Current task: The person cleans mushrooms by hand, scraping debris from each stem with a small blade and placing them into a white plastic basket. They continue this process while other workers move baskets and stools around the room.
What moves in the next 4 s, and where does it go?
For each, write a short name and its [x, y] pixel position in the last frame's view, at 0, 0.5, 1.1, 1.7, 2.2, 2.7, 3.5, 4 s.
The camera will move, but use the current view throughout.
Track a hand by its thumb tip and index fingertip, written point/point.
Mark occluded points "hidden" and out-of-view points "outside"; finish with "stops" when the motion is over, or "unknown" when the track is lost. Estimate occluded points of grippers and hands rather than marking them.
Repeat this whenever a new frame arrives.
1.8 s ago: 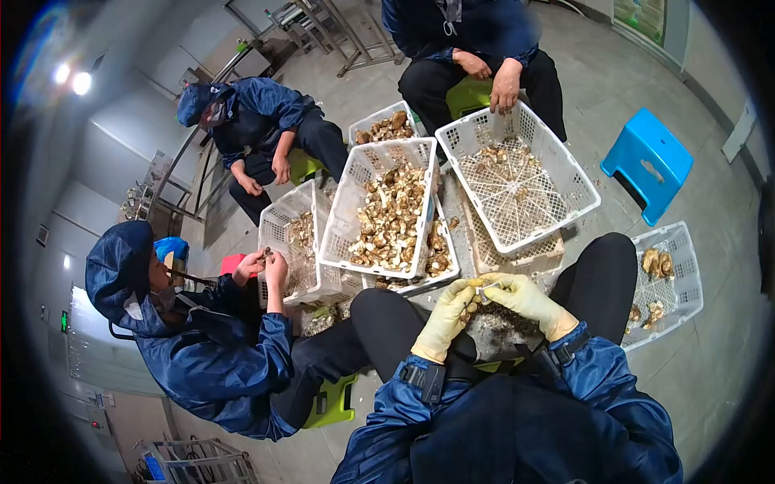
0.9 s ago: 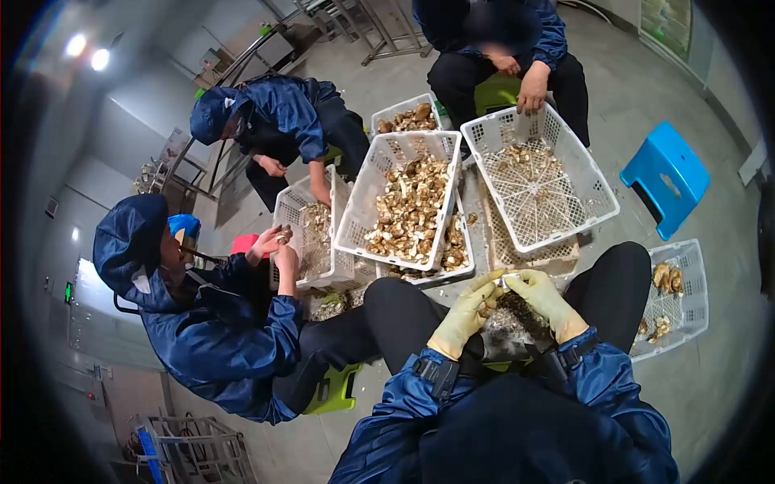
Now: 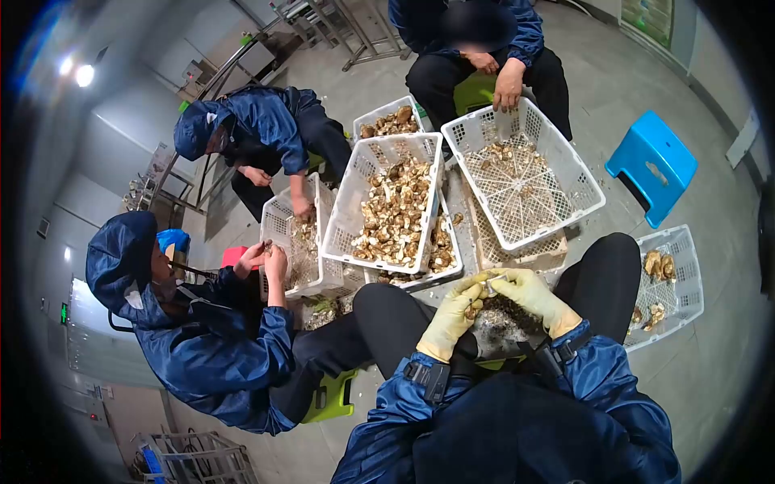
handful of brown mushrooms: [475, 305] [476, 303] [477, 304] [477, 303] [474, 303] [472, 301] [451, 285] [471, 297]
left hand: [478, 286]/[484, 276] [476, 284]/[481, 278] [483, 289]/[483, 265] [479, 283]/[485, 275] [474, 283]/[480, 274] [472, 282]/[475, 264] [447, 271]/[453, 259] [469, 283]/[478, 267]

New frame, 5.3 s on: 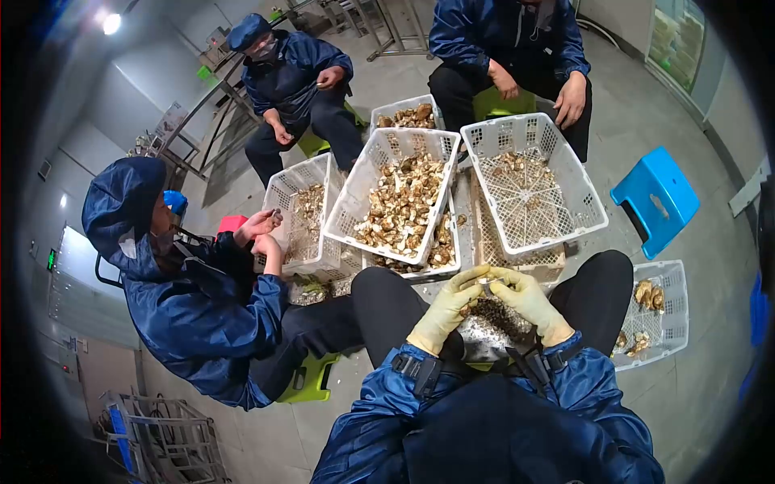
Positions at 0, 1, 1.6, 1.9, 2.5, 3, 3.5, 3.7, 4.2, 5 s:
left hand: [481, 285]/[486, 269] [475, 285]/[479, 276] [477, 289]/[475, 285] [479, 288]/[475, 282] [472, 277]/[483, 278] [469, 277]/[479, 275] [472, 274]/[487, 265] stops

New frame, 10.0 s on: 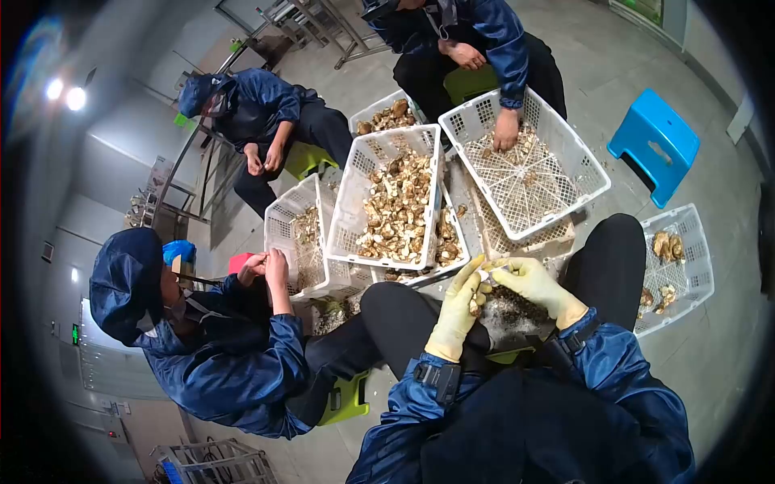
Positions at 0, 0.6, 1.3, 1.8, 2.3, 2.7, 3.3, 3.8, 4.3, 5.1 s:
handful of brown mushrooms: [480, 298] [479, 297] [479, 298] [479, 298] [475, 297] [478, 298] [482, 296] [465, 296] [423, 267] [470, 297]
left hand: [477, 275]/[481, 260] [471, 273]/[479, 260] [478, 279]/[485, 265] [477, 274]/[481, 259] [461, 272]/[480, 264] [474, 277]/[479, 261] [484, 286]/[482, 260] [466, 279]/[466, 259] [408, 254]/[419, 245] [476, 282]/[479, 264]
right hand: [496, 274]/[488, 271] [496, 272]/[493, 273] [496, 273]/[490, 273] [496, 274]/[493, 270] [498, 272]/[493, 268] [496, 274]/[493, 268] [496, 280]/[490, 275] [504, 266]/[499, 256] [503, 264]/[501, 255] [500, 268]/[496, 260]

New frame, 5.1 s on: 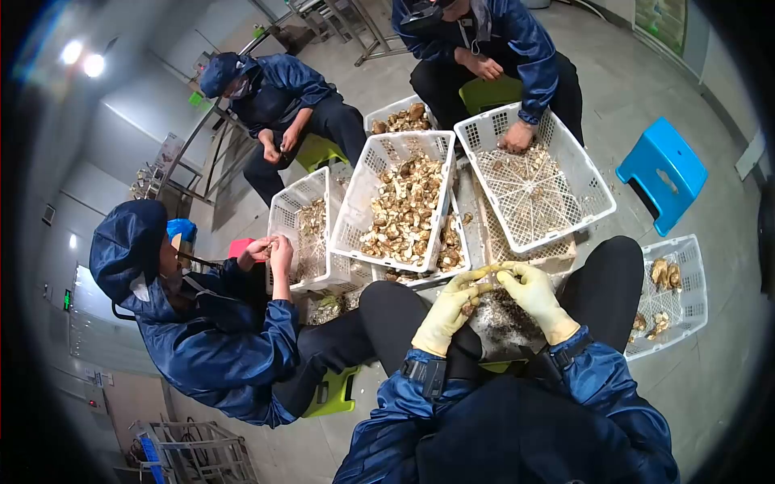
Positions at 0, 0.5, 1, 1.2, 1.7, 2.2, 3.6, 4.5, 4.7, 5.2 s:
small metal blade: [496, 273] [495, 274] [490, 278] [490, 279] [490, 283] [489, 288] [486, 291] [490, 282] stops
right hand: [502, 276]/[499, 269] [501, 278]/[499, 271] [496, 282]/[495, 275] [495, 284]/[492, 277] [495, 288]/[491, 285] [494, 292]/[487, 287] [491, 295]/[484, 288] [494, 285]/[490, 285] stops

